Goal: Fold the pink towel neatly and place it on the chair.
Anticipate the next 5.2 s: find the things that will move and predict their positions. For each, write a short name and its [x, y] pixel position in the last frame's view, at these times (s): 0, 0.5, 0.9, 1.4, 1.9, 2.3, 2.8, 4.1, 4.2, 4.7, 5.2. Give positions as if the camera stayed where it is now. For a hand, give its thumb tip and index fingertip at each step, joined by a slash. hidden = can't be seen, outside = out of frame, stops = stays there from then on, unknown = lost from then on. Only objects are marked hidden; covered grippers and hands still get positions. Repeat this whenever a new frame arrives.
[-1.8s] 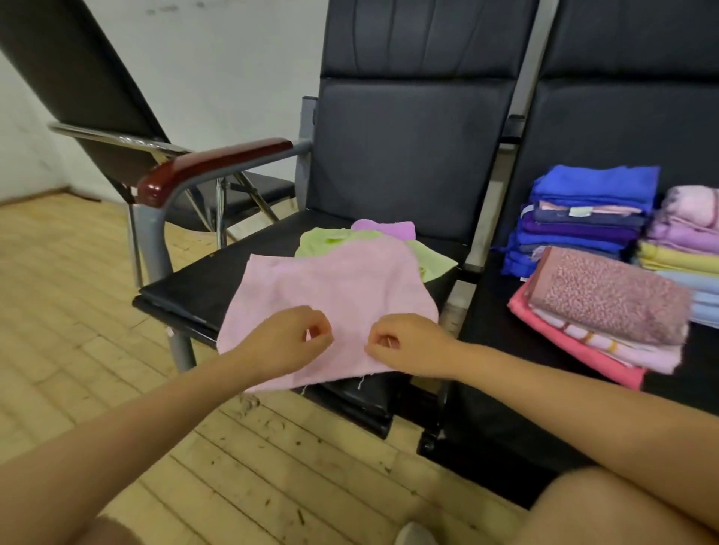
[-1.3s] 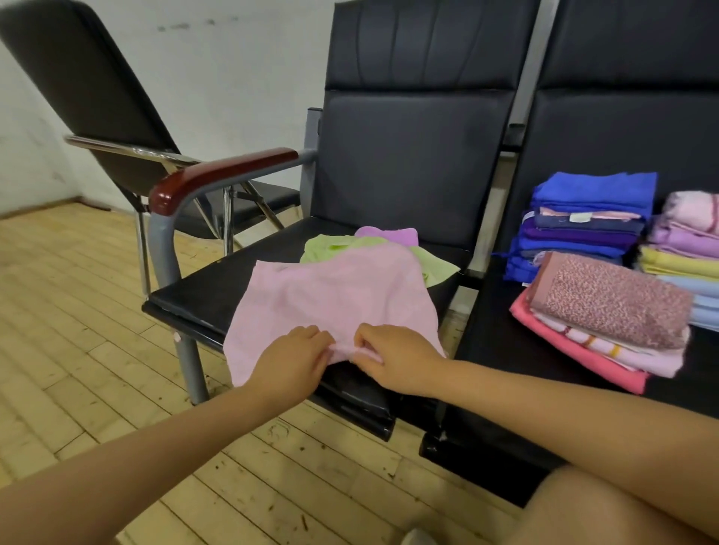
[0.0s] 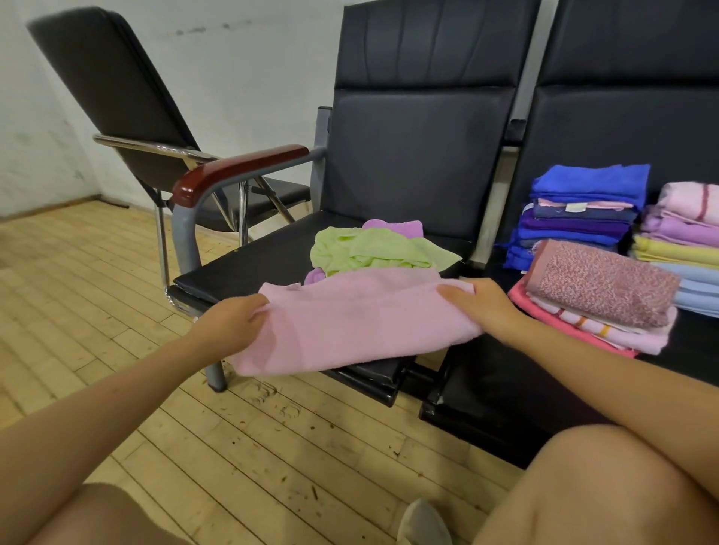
light pink towel: [354, 324] [349, 296] [353, 304] [355, 299] [337, 298] [328, 304] [347, 298] [340, 301] [332, 308] [332, 305] [376, 278]
left hand: [265, 306]/[272, 306] [264, 254]/[267, 259] [278, 272]/[266, 258] [281, 298]/[253, 287] [267, 297]/[262, 286] [293, 286]/[300, 299] [342, 296]/[338, 294] [319, 275]/[330, 286] [315, 275]/[325, 286] [309, 290]/[306, 308] [357, 242]/[369, 255]
right hand: [438, 285]/[436, 288] [427, 246]/[429, 256] [418, 263]/[422, 257] [422, 292]/[442, 293] [395, 250]/[394, 242] [342, 279]/[342, 288] [377, 294]/[389, 296] [352, 255]/[343, 273] [339, 270]/[329, 286] [328, 306]/[337, 311] [370, 269]/[369, 264]

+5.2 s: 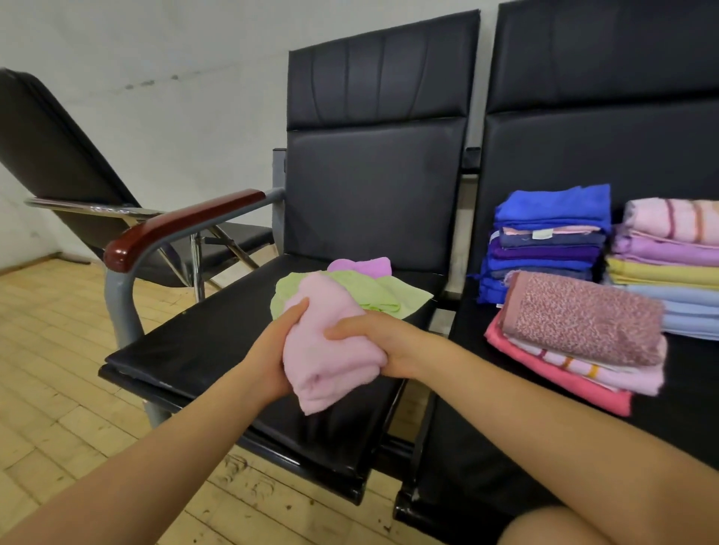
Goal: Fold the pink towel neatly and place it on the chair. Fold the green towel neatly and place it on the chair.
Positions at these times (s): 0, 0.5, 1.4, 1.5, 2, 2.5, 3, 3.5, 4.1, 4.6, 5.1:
light pink towel: [326, 346] [512, 256] [576, 293] stops
light green towel: [371, 292] [371, 292] [371, 292] [371, 292] [331, 300] [323, 300] [340, 303] [358, 322] [302, 307] [312, 362] [313, 362]
left hand: [305, 301]/[322, 313] [463, 239]/[441, 228] [487, 261]/[477, 252] [449, 264]/[440, 254] [304, 345]/[300, 338] [297, 342]/[305, 340] [299, 317]/[311, 329] [322, 324]/[310, 314] [227, 280]/[238, 283] [223, 317]/[221, 342] [305, 319]/[297, 325]
right hand: [320, 333]/[323, 324] [540, 246]/[551, 246] [602, 251]/[605, 236] [558, 250]/[554, 238] [396, 288]/[397, 302] [367, 271]/[365, 278] [376, 265]/[367, 268] [374, 343]/[403, 331] [378, 255]/[379, 261] [389, 326]/[402, 324] [396, 295]/[397, 302]

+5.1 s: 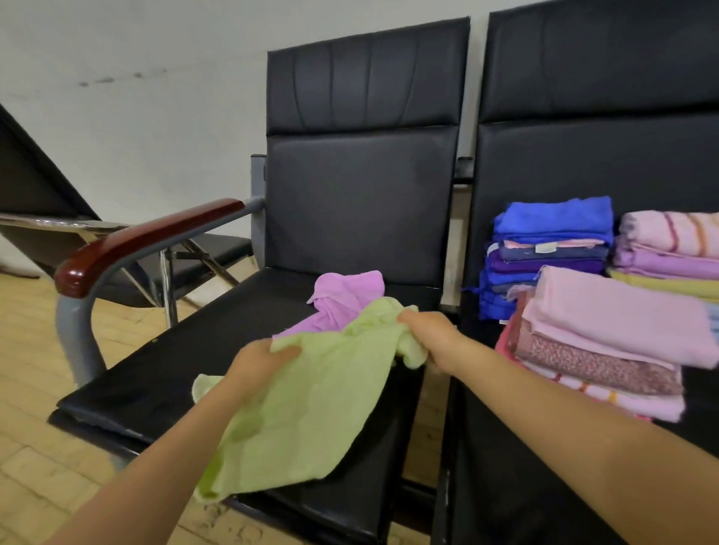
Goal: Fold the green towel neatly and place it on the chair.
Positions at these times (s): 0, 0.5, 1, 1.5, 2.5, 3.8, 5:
light green towel: [315, 399] [296, 388] [286, 392] [322, 406] [311, 384] [305, 403] [310, 410]
lilac purple towel: [340, 298] [340, 298] [340, 298] [340, 298] [240, 313] [222, 400] [222, 400]
left hand: [300, 345]/[289, 351] [233, 367]/[228, 363] [218, 348]/[216, 368] [243, 374]/[233, 378] [218, 302]/[229, 308] [224, 312]/[232, 328] [270, 336]/[278, 337]
right hand: [399, 315]/[399, 322] [351, 329]/[363, 338] [373, 324]/[368, 337] [405, 369]/[399, 373] [317, 247]/[318, 250] [331, 325]/[329, 325] [338, 324]/[336, 322]

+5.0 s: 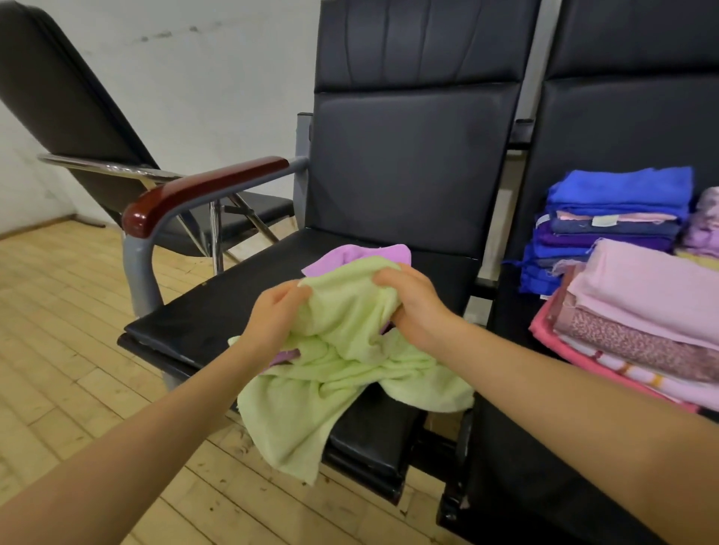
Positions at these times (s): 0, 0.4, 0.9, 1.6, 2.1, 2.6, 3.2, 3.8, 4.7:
light green towel: [343, 354] [357, 369] [356, 370] [344, 330] [344, 332] [343, 353] [337, 345] [349, 370] [349, 329]
left hand: [309, 283]/[316, 286] [349, 321]/[346, 323] [351, 324]/[341, 333] [248, 216]/[245, 227] [254, 228]/[257, 235] [302, 256]/[292, 239] [343, 408]/[330, 394] [330, 336]/[322, 330] [249, 263]/[259, 276]
right hand: [374, 279]/[372, 277] [413, 288]/[414, 291] [429, 326]/[433, 325] [414, 242]/[430, 245] [416, 223]/[422, 221] [388, 258]/[385, 248] [397, 394]/[400, 376] [399, 319]/[402, 327] [407, 265]/[418, 279]

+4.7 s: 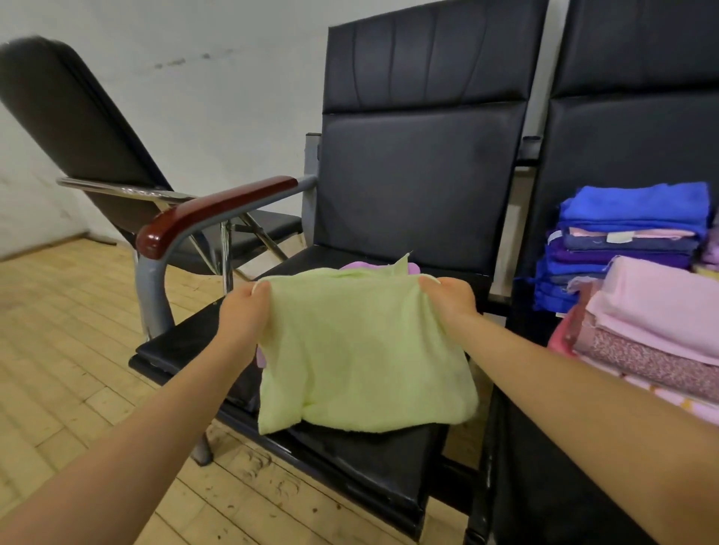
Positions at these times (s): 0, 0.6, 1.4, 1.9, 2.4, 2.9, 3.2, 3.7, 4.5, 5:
light green towel: [362, 351] [354, 348] [362, 336] [364, 334] [348, 260] [352, 225] [354, 307] [354, 390] [350, 382] [352, 369]
left hand: [261, 284]/[271, 297] [289, 275]/[294, 285] [299, 267]/[302, 270] [296, 283]/[295, 279] [229, 153]/[243, 151] [146, 9]/outside [218, 162]/[238, 158] [264, 290]/[259, 275] [321, 434]/[320, 420] [350, 439]/[346, 428]
right hand: [419, 284]/[431, 298] [374, 278]/[378, 284] [415, 257]/[413, 260] [412, 255]/[420, 261] [445, 118]/[459, 139] outside [451, 140]/[452, 158] [417, 273]/[414, 268] [373, 469]/[386, 451] [367, 407]/[374, 411]

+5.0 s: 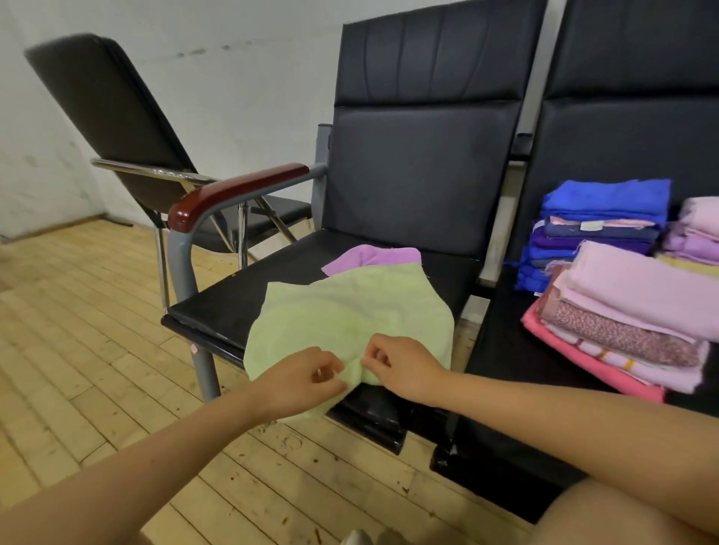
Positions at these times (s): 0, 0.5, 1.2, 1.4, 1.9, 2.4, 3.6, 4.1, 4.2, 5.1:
light green towel: [351, 326] [352, 314] [354, 313] [358, 313] [357, 338] [351, 302] [357, 339] [342, 345] [339, 349] [378, 352]
left hand: [347, 380]/[344, 372] [344, 345]/[346, 340] [284, 323]/[297, 314] [267, 308]/[281, 302] [260, 326]/[273, 327] [272, 247]/[277, 251] [288, 313]/[271, 293] [301, 311]/[310, 303] [312, 320]/[323, 321] [374, 319]/[370, 302]
right hand: [362, 357]/[368, 361] [356, 363]/[364, 359] [450, 306]/[427, 295] [462, 292]/[454, 303] [459, 310]/[454, 325] [430, 245]/[439, 257] [437, 282]/[442, 288] [352, 290]/[353, 306] [361, 309]/[365, 320] [403, 304]/[406, 312]

